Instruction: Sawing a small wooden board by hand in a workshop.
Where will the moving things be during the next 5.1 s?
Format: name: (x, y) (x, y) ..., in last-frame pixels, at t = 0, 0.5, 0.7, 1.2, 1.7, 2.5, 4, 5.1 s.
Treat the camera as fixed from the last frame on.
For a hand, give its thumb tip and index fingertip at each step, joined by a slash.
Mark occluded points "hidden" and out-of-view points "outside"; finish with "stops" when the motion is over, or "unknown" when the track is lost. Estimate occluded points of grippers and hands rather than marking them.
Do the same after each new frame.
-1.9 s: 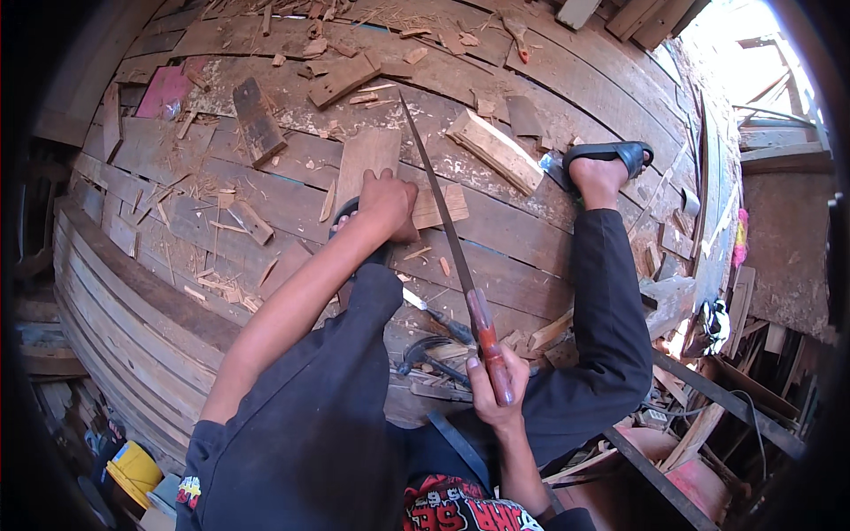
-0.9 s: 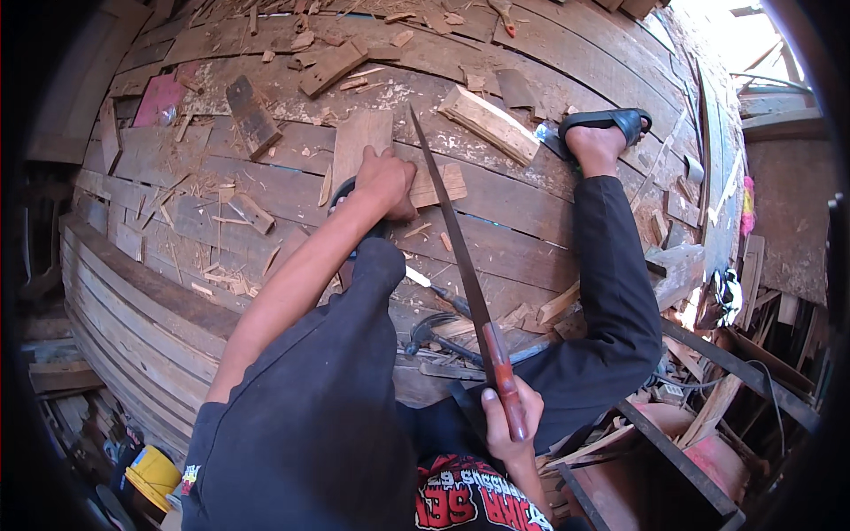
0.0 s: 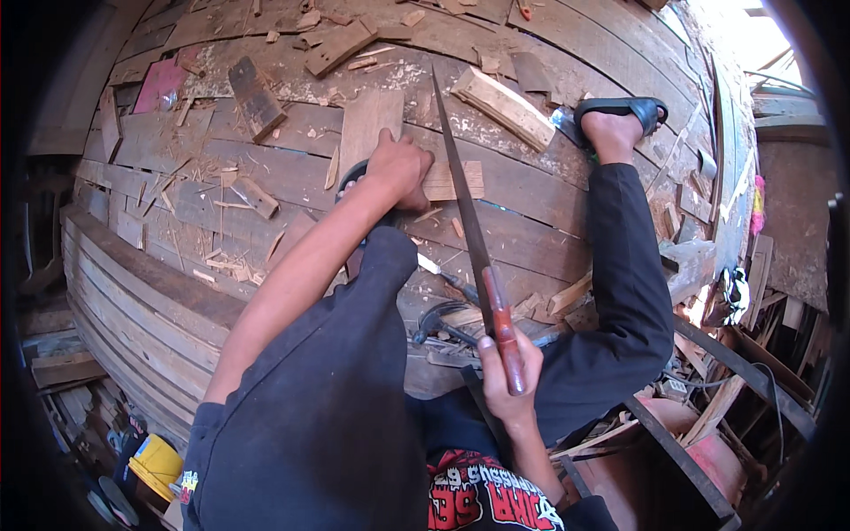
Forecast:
hand saw with red-brown handle: (473, 236) (462, 226) (460, 225) (454, 211) (458, 225) (483, 278) (479, 272) (475, 277)
left hand: (417, 203)/(414, 172) (411, 202)/(408, 166) (417, 202)/(414, 165) (411, 200)/(408, 167) (414, 201)/(410, 168) (415, 196)/(416, 154) (422, 204)/(419, 165) (412, 199)/(407, 165)
right hand: (482, 343)/(483, 341) (448, 358)/(471, 351) (446, 347)/(468, 357) (457, 314)/(473, 334) (459, 336)/(474, 353) (491, 399)/(510, 416) (464, 364)/(478, 381) (483, 399)/(492, 411)

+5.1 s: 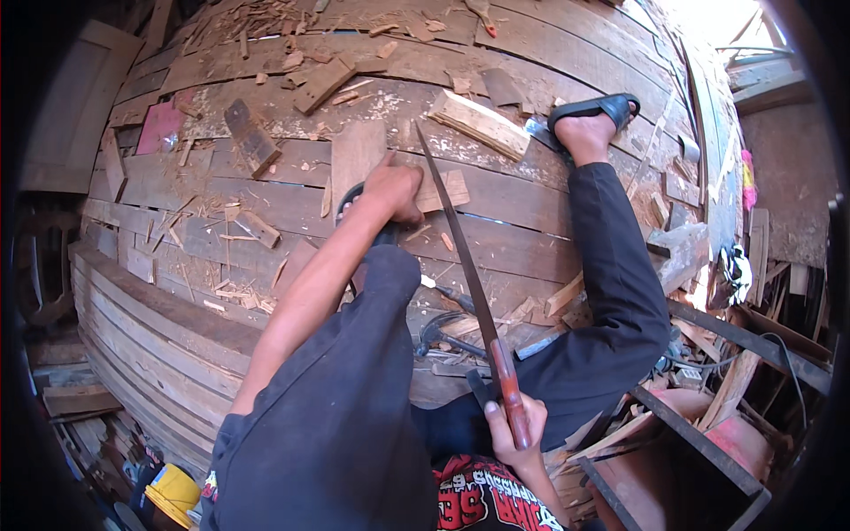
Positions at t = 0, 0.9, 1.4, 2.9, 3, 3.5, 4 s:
hand saw with red-brown handle: (474, 285) (476, 239) (477, 260) (500, 290) (484, 275) (462, 244) (479, 296)
small light wooden board: (434, 192) (453, 192) (448, 188) (456, 185) (447, 186) (435, 182) (440, 180)
left hand: (415, 220)/(409, 189) (432, 219)/(428, 183) (429, 219)/(424, 184) (433, 212)/(429, 178) (426, 215)/(423, 180) (419, 212)/(414, 176) (417, 210)/(414, 170)
right hand: (487, 402)/(498, 414) (485, 342)/(496, 360) (483, 359)/(498, 375) (505, 375)/(516, 387) (488, 353)/(501, 365) (469, 341)/(478, 349) (485, 392)/(491, 394)

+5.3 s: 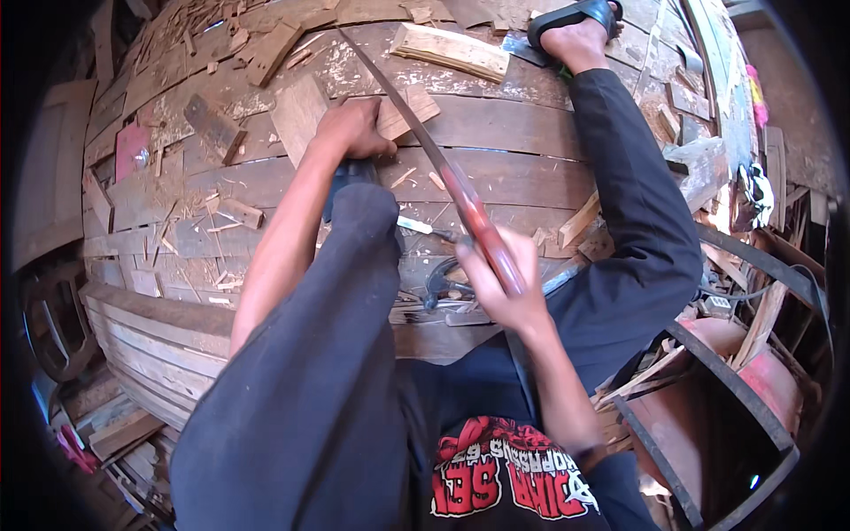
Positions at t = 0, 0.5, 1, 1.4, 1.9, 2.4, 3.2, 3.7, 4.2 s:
hand saw with red-brown handle: (436, 157) (501, 233) (500, 210) (494, 224) (497, 194) (491, 168) (556, 80) (512, 99) (487, 90)
small light wooden board: (402, 114) (441, 105) (430, 102) (429, 98) (440, 103) (420, 98) (419, 116) (417, 118) (429, 116)
left hand: (390, 149)/(379, 106) (421, 138)/(411, 101) (412, 139)/(402, 103) (411, 138)/(402, 98) (424, 140)/(414, 102) (409, 132)/(393, 100) (405, 148)/(389, 108) (405, 149)/(388, 109) (413, 148)/(394, 115)
right hand: (481, 293)/(495, 299) (505, 307)/(512, 305) (491, 285)/(505, 290) (490, 290)/(499, 289) (510, 292)/(518, 296) (516, 283)/(533, 298) (551, 264)/(573, 272) (533, 247)/(549, 248) (535, 223)/(540, 234)

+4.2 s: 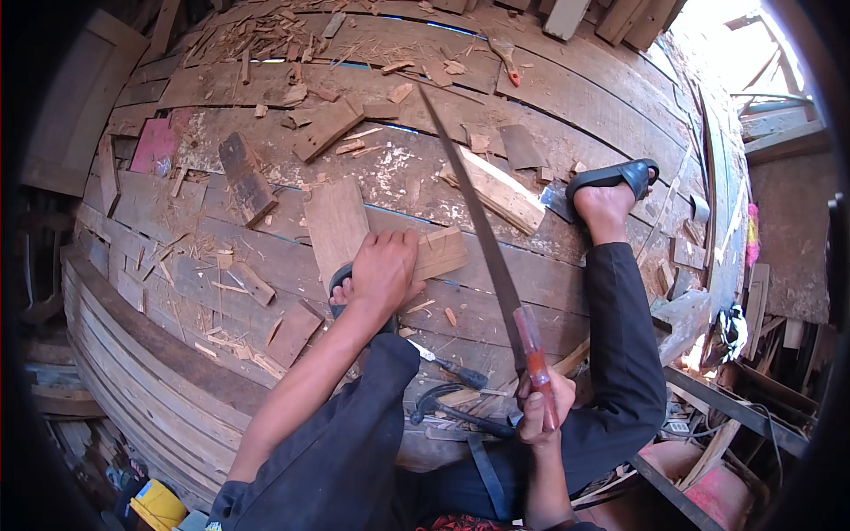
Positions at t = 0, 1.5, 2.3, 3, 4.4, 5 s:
hand saw with red-brown handle: (495, 260) (449, 268) (445, 298) (437, 314) (430, 276) (439, 307)
right hand: (517, 393)/(517, 392) (435, 389)/(457, 370) (455, 413)/(477, 420) (430, 423)/(450, 400) (441, 383)/(453, 378) (437, 418)/(453, 415)

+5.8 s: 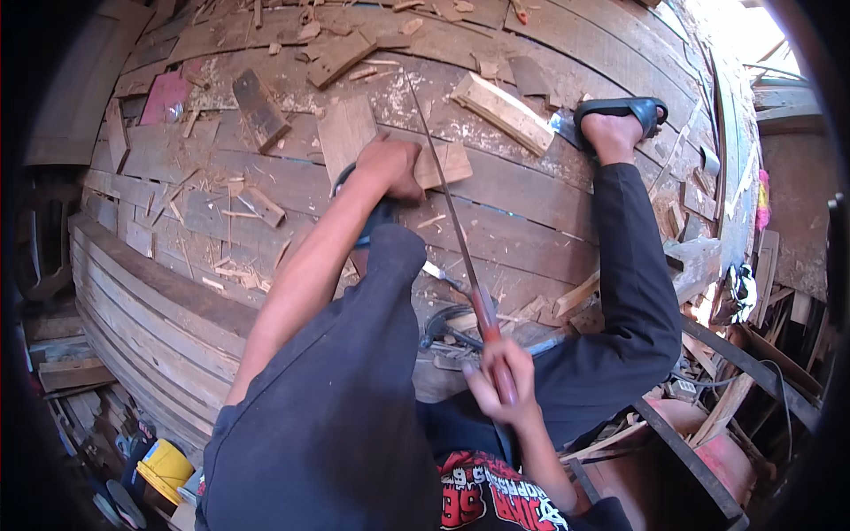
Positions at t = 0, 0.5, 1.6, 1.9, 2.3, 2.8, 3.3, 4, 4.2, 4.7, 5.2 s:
hand saw with red-brown handle: (461, 242) (470, 255) (410, 195) (467, 259) (439, 205) (460, 227) (452, 218) (477, 264) (471, 258) (466, 275) (464, 269)
small light wooden board: (437, 166) (438, 167) (405, 171) (442, 169) (422, 165) (433, 162) (433, 166) (440, 162) (425, 147) (423, 156) (424, 164)
left hand: (405, 198)/(399, 166) (403, 200)/(398, 167) (401, 203)/(392, 170) (408, 201)/(402, 168) (427, 192)/(418, 164) (415, 194)/(408, 161) (414, 197)/(408, 164) (411, 194)/(402, 161) (399, 187)/(387, 153) (403, 192)/(398, 154) (412, 192)/(409, 158)
right hand: (460, 354)/(477, 353) (468, 377)/(488, 378) (428, 296)/(446, 290) (461, 381)/(478, 383) (467, 313)/(483, 309) (462, 332)/(480, 330) (451, 316)/(471, 311) (476, 393)/(496, 397) (471, 394)/(490, 397) (481, 424)/(507, 420) (480, 408)/(507, 407)

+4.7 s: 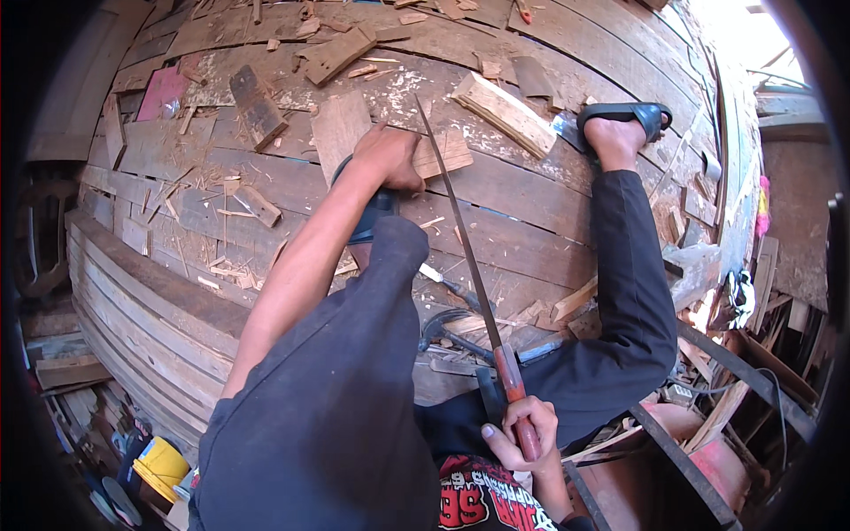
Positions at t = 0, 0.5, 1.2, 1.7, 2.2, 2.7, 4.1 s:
hand saw with red-brown handle: (477, 279) (474, 273) (459, 193) (464, 188) (435, 198) (426, 187) (465, 250)
small light wooden board: (437, 154) (438, 161) (443, 161) (454, 161) (416, 160) (417, 161) (437, 157)
left hand: (415, 190)/(412, 150) (424, 190)/(422, 154) (422, 189)/(419, 159) (405, 195)/(399, 163) (407, 193)/(400, 163) (429, 188)/(423, 158) (421, 192)/(420, 151)
right hand: (483, 431)/(509, 428) (483, 415)/(510, 416) (459, 309)/(483, 313) (440, 300)/(462, 300) (451, 309)/(474, 312) (464, 303)/(484, 305) (476, 382)/(498, 385)

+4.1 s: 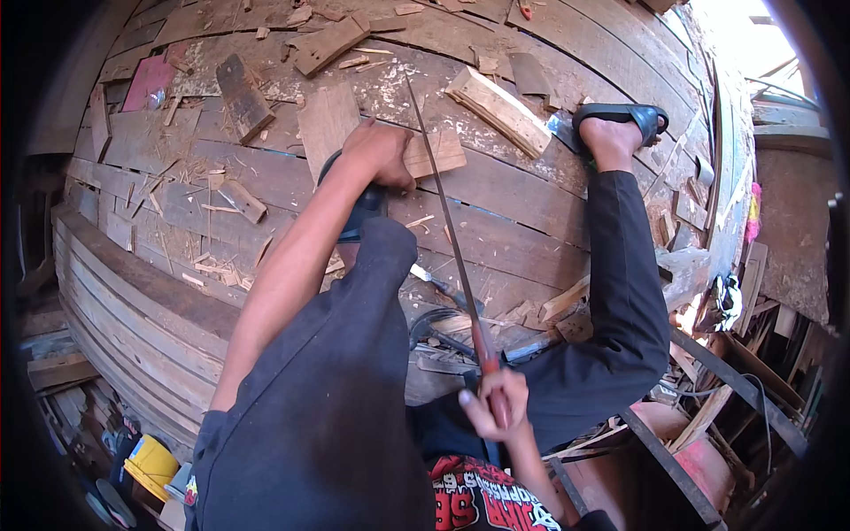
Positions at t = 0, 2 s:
hand saw with red-brown handle: (457, 252) (479, 265)
right hand: (466, 386)/(489, 389) (492, 413)/(516, 413)

